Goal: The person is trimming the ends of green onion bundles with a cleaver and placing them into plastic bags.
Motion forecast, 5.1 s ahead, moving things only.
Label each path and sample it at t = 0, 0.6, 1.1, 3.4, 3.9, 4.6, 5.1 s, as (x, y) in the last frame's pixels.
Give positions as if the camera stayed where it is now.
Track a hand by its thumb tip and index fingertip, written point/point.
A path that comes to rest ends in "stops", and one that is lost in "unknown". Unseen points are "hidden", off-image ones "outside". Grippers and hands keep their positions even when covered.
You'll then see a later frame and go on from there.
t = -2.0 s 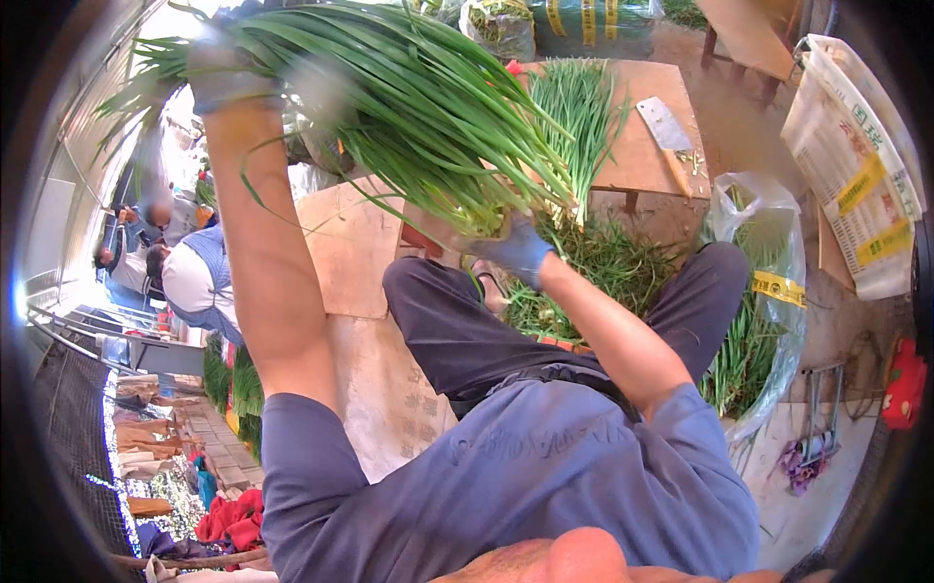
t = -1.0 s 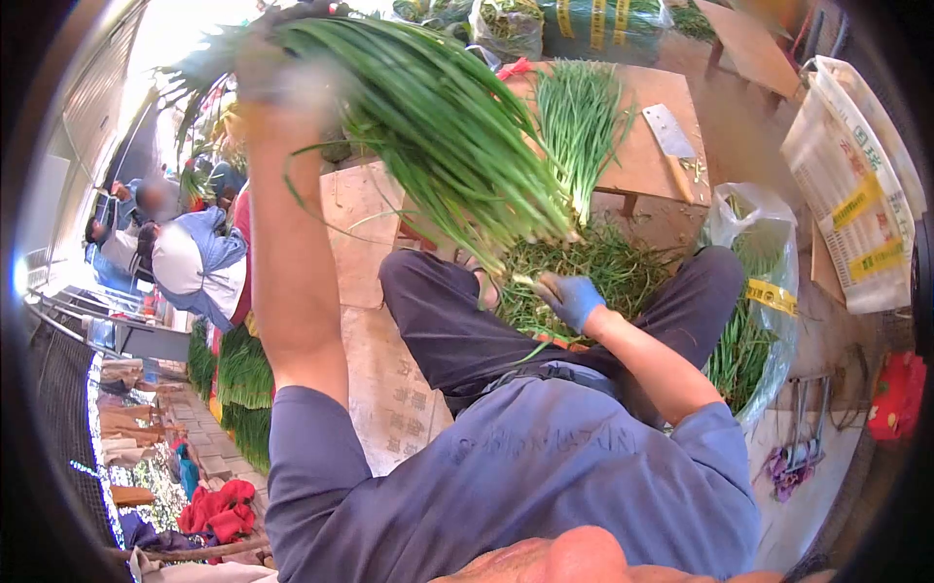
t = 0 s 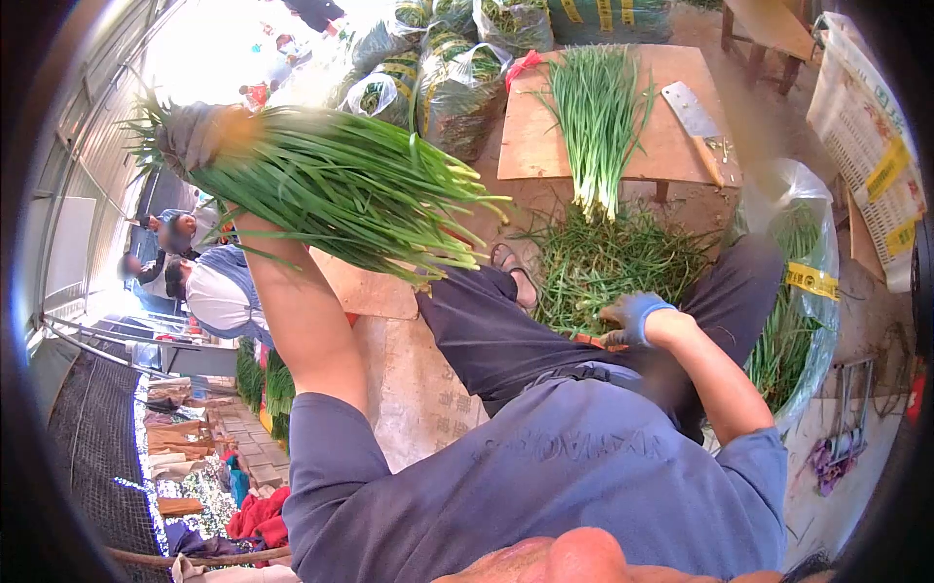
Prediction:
large bunch of long green onions: (324, 184) (307, 213) (305, 237) hidden hidden (271, 234) (316, 236)
left hand: (162, 131)/(176, 152) (138, 144)/(152, 164) (120, 151)/(135, 172) unknown
right hand: (602, 329)/(608, 315) (553, 290)/(559, 276) (493, 223)/(480, 226) (569, 249)/(572, 248) (524, 226)/(520, 213) (502, 219)/(479, 216) (489, 234)/(481, 235)

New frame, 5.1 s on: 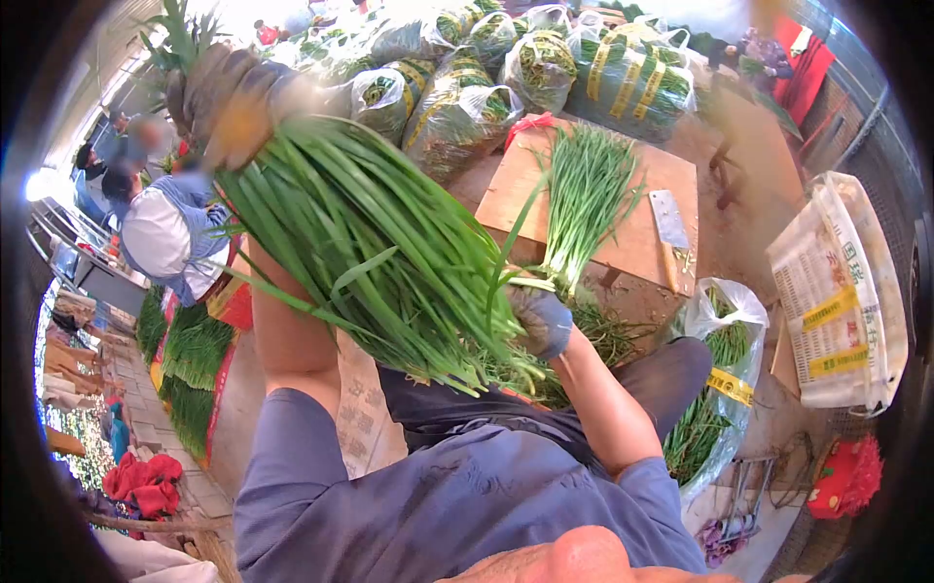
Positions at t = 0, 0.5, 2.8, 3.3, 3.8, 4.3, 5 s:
large bunch of long green onions: (350, 233) (399, 212) (394, 218) (387, 214) (379, 236) (379, 246) (401, 187)
left hand: (189, 89)/(198, 126) (259, 63)/(255, 100) (241, 43)/(231, 90) (222, 50)/(222, 83) (228, 35)/(227, 67) (217, 46)/(221, 74) (326, 60)/(341, 60)
right hand: (497, 287)/(482, 283) (555, 330)/(550, 335) (537, 279)/(545, 270) (573, 316)/(577, 290) (516, 312)/(501, 304) (504, 280)/(501, 288) (569, 341)/(562, 335)

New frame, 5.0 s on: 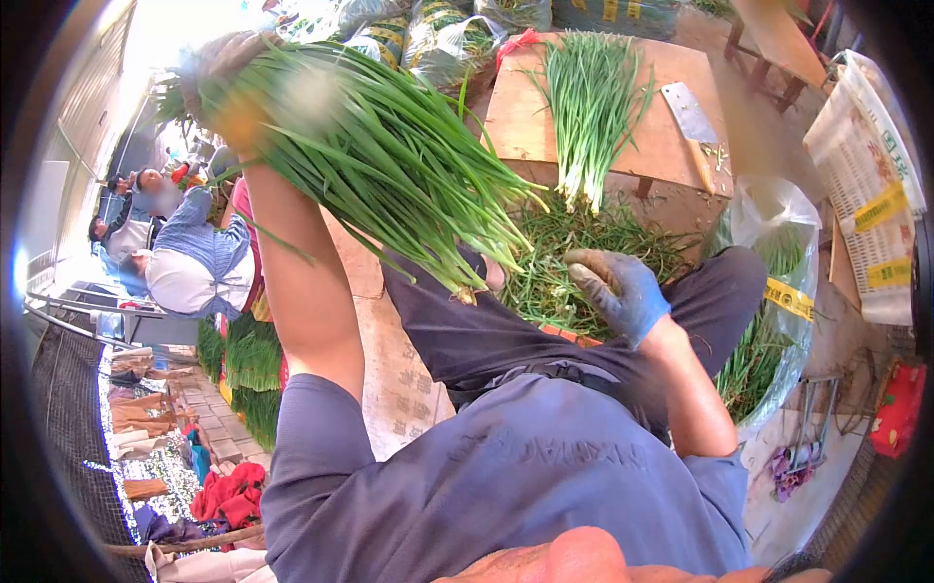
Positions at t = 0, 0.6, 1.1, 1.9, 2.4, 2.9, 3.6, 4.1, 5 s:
large bunch of long green onions: (358, 149) (368, 157) (356, 152) (353, 148) (360, 137) (370, 133) (365, 118) (382, 115) (402, 102)
left hand: (233, 67)/(251, 59) (283, 49)/(275, 38) (199, 86)/(217, 64) (193, 72)/(222, 59) (201, 67)/(240, 41) (226, 65)/(253, 45) (227, 75)/(254, 59) (231, 64)/(257, 45) (251, 50)/(273, 31)
right hand: (579, 272)/(574, 264) (493, 193)/(478, 207) (548, 287)/(548, 273) (564, 281)/(576, 288) (474, 280)/(475, 238) (557, 302)/(565, 298) (537, 212)/(540, 205) (506, 212)/(505, 171) (460, 239)/(472, 214)

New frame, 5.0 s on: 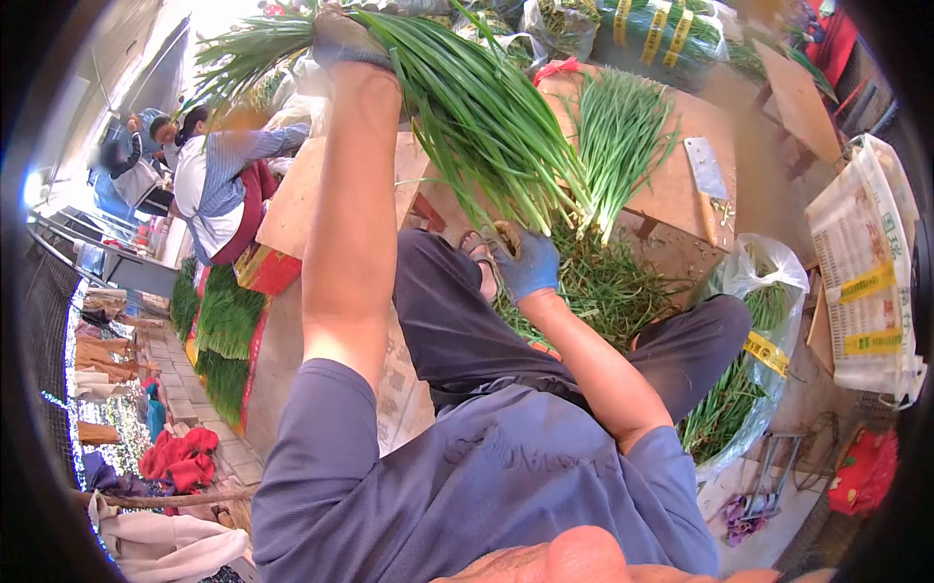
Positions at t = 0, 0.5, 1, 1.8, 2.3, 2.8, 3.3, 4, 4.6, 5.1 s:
large bunch of long green onions: (455, 99) (458, 92) (493, 91) (474, 92) (494, 96) (499, 97) (502, 93) (498, 93) (503, 90) (473, 97)
left hand: (324, 6)/outside outside outside outside/(471, 0) outside/(501, 21) outside/(501, 18) outside/(514, 16) outside outside outside
right hand: (484, 242)/(498, 221) (549, 277)/(550, 281) (565, 188)/(573, 165) (475, 151)/(498, 122) (497, 143)/(513, 114) (498, 142)/(514, 117) (528, 133)/(530, 113) (521, 198)/(529, 178) (520, 179)/(528, 163) (577, 281)/(572, 281)

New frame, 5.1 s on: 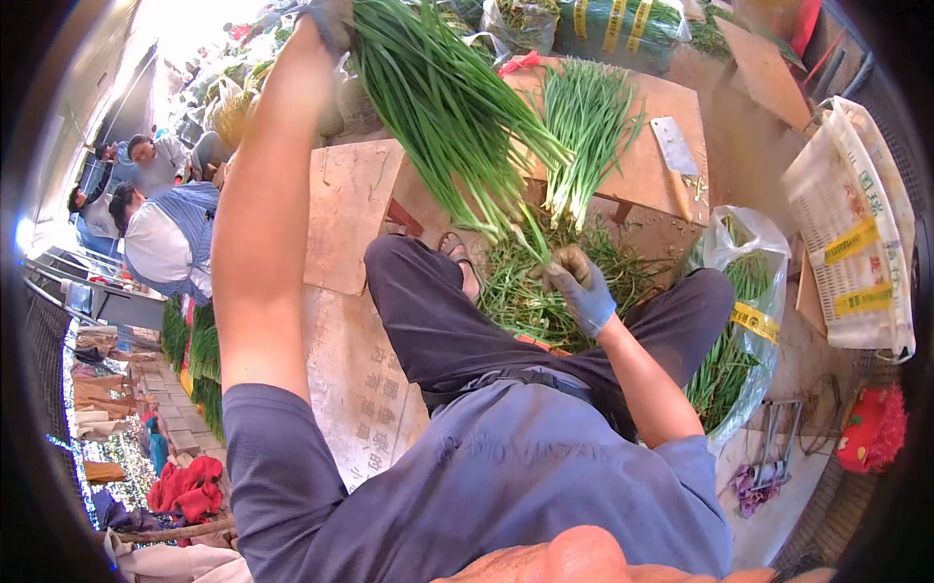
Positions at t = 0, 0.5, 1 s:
large bunch of long green onions: (435, 99) (419, 73) (413, 77)
right hand: (551, 267)/(546, 268) (525, 246)/(530, 226) (533, 202)/(525, 208)

